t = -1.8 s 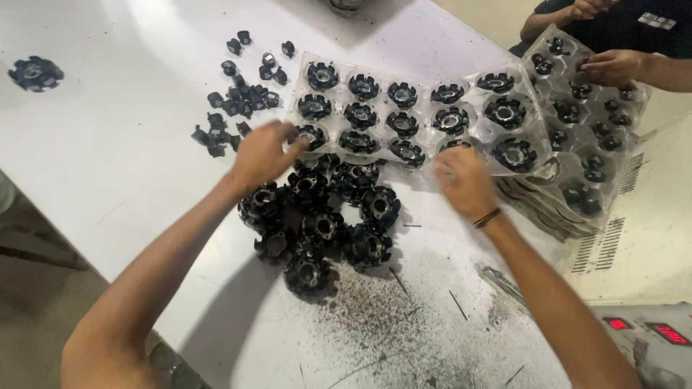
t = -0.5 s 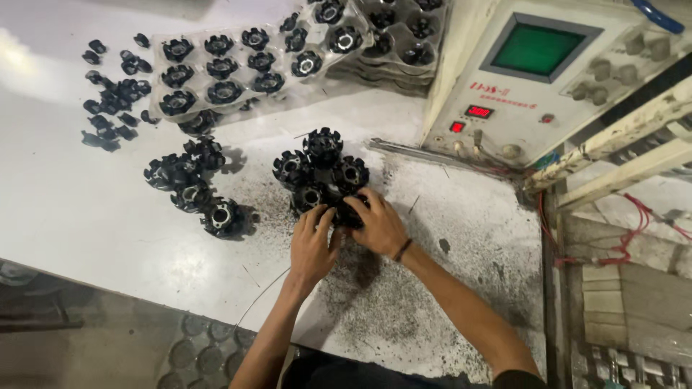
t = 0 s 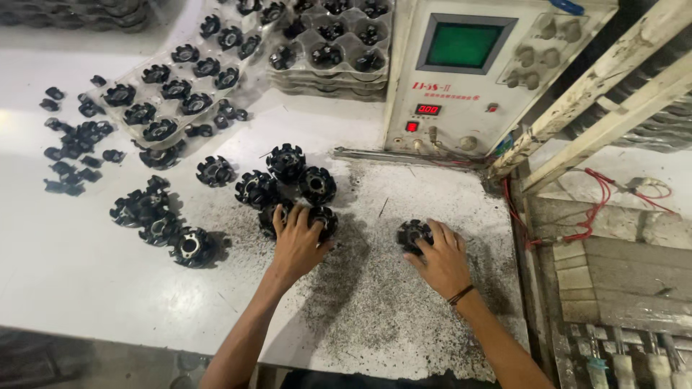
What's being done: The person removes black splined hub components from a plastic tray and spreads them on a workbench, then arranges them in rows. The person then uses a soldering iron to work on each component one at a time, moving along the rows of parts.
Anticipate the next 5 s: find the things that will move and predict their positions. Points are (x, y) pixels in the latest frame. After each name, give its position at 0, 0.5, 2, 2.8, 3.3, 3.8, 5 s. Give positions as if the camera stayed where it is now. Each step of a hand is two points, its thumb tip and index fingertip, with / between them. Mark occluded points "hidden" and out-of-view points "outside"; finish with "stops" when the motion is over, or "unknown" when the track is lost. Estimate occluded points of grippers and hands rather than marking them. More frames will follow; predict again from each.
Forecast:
black splined hub: (414, 236) (446, 280) (462, 222) stops
black splined hub: (320, 223) (430, 226) (466, 184) stops
left hand: (331, 244)/(319, 227) (418, 265)/(424, 235) (185, 81)/(175, 93) (271, 106)/(265, 89) (195, 96)/(187, 83) (210, 132)/(217, 118) (194, 203)/(175, 203)
right hand: (408, 259)/(419, 242) (432, 309)/(443, 292) (380, 225)/(384, 205) (386, 229)/(391, 211) (392, 231)/(395, 212) (396, 228)/(400, 211) (381, 219)/(387, 202)

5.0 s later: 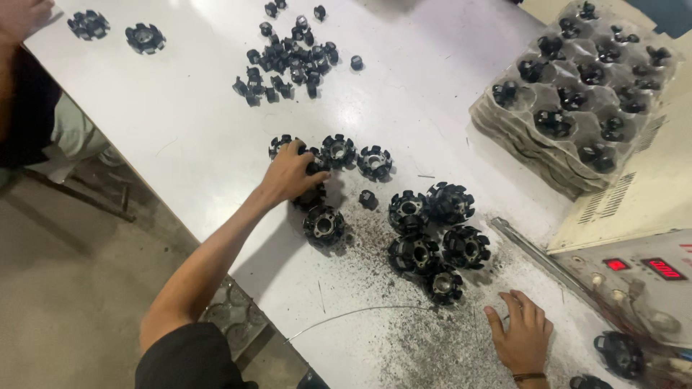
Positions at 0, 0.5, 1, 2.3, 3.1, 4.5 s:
black splined hub: (337, 150) (337, 150) (337, 150) (350, 141) hidden hidden
black splined hub stack: (323, 225) (323, 225) (323, 225) (323, 225) (333, 231) (376, 223)
pair of black splined hubs: (310, 184) (331, 254) stops
small black plastic cap: (368, 199) (368, 199) (390, 189) hidden hidden hidden
left hand: (330, 178)/(313, 165) (354, 196)/(347, 176) (391, 186)/(400, 183) (368, 153)/(352, 145) (345, 242)/(339, 203) (272, 139)/(260, 113)

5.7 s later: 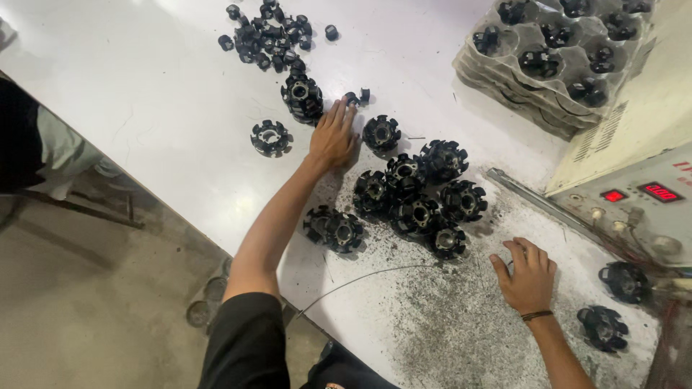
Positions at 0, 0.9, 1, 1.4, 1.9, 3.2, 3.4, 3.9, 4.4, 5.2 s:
black splined hub: (270, 137) (270, 137) (270, 137) (270, 137) (270, 137) (284, 144) (305, 137) (338, 166) stops
black splined hub stack: (302, 97) (302, 97) (302, 97) (302, 97) (302, 97) (302, 97) (304, 98) (368, 137) stops
small black plastic cap: hidden (314, 135) (314, 135) (314, 135) (318, 130) (418, 113) stops
left hand: (362, 130)/(354, 99) (389, 126)/(393, 125) (382, 112)/(385, 114) (333, 176)/(341, 154) (325, 130)/(323, 125) (310, 146)/(285, 110) (319, 119)/(297, 91) (288, 127)/(282, 103) (237, 187)/(225, 157) (440, 333)/(457, 307)
right hand: (492, 258)/(506, 245) (492, 259)/(505, 244) (492, 259)/(505, 244) (491, 258)/(505, 245) (493, 257)/(507, 243) (499, 263)/(513, 249) (499, 263)/(512, 249) (503, 262)/(516, 248) (498, 252)/(515, 243) (506, 269)/(516, 261)

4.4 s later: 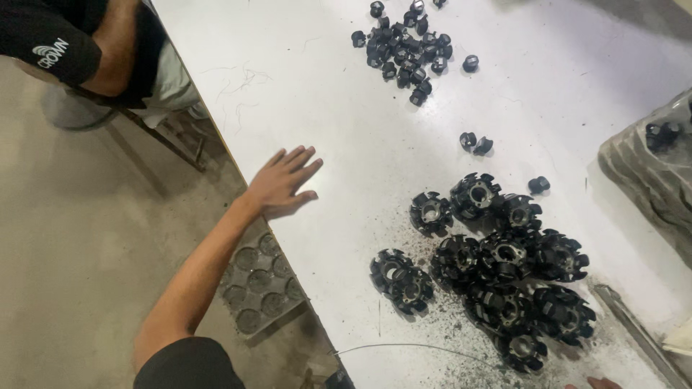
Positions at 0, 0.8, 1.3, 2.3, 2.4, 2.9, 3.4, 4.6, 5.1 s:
black splined hub: outside outside outside (525, 378) (528, 382) (528, 383) outside outside outside
left hand: (315, 186)/(315, 151) outside outside outside outside outside outside outside outside
right hand: (562, 367)/(586, 365) outside outside (589, 341)/(613, 327) (618, 377)/(639, 377) outside outside outside outside

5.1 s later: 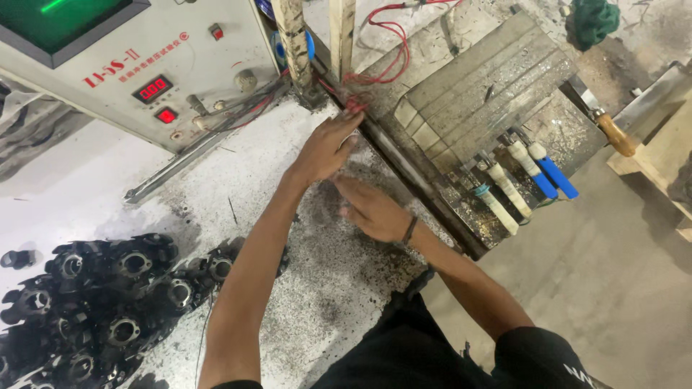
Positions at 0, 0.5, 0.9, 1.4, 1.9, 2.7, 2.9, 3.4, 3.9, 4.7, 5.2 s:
black splined hub: (277, 259) (277, 259) (277, 259) (263, 257) (238, 235) (258, 209) stops
left hand: (353, 140)/(360, 110) (331, 186)/(315, 157) (338, 194)/(322, 168) (291, 273)/(272, 234) (277, 241)/(240, 207) (277, 325)/(257, 301) (289, 349)/(239, 325) (330, 333)/(277, 301) (347, 304)/(336, 292) (323, 316)/(321, 300) outside
right hand: (346, 207)/(339, 177) (388, 213)/(396, 180) (359, 226)/(357, 187) (366, 226)/(354, 190) (341, 276)/(334, 208) (335, 290)/(329, 220) (336, 329)/(312, 262) (356, 321)/(338, 249) (355, 289)/(344, 283) (366, 267)/(364, 252) (349, 239)/(352, 227)

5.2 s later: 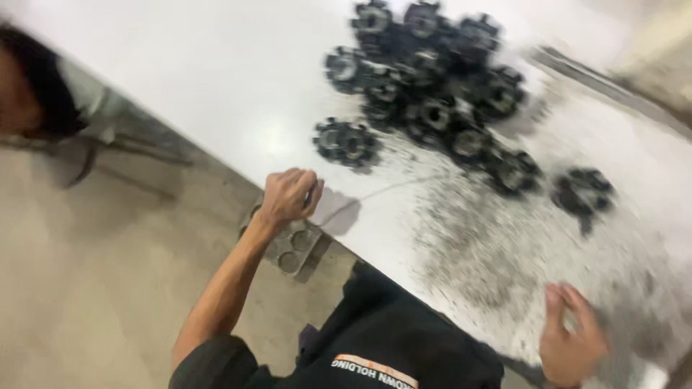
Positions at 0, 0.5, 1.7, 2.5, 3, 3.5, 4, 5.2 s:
black splined hub: (584, 192) (584, 192) (584, 192) (584, 192) (584, 192) (573, 188) (591, 264) (674, 221)
black splined hub: (514, 173) (514, 173) (514, 173) (514, 173) (520, 173) (502, 180) (621, 198) outside
left hand: (314, 178)/(304, 186) (203, 102)/(161, 75) (338, 227)/(330, 198) (311, 208)/(302, 189) (497, 214)/(521, 184) (503, 213)/(515, 177) (583, 228)/(612, 207) (486, 121)/(499, 79)
right hand: (555, 294)/(565, 292) (559, 251)/(598, 252) (418, 281)/(437, 241) (360, 290)/(368, 246) (489, 329)/(511, 312) (551, 213)/(576, 199) (563, 289)/(588, 277) (657, 253)/(691, 248)

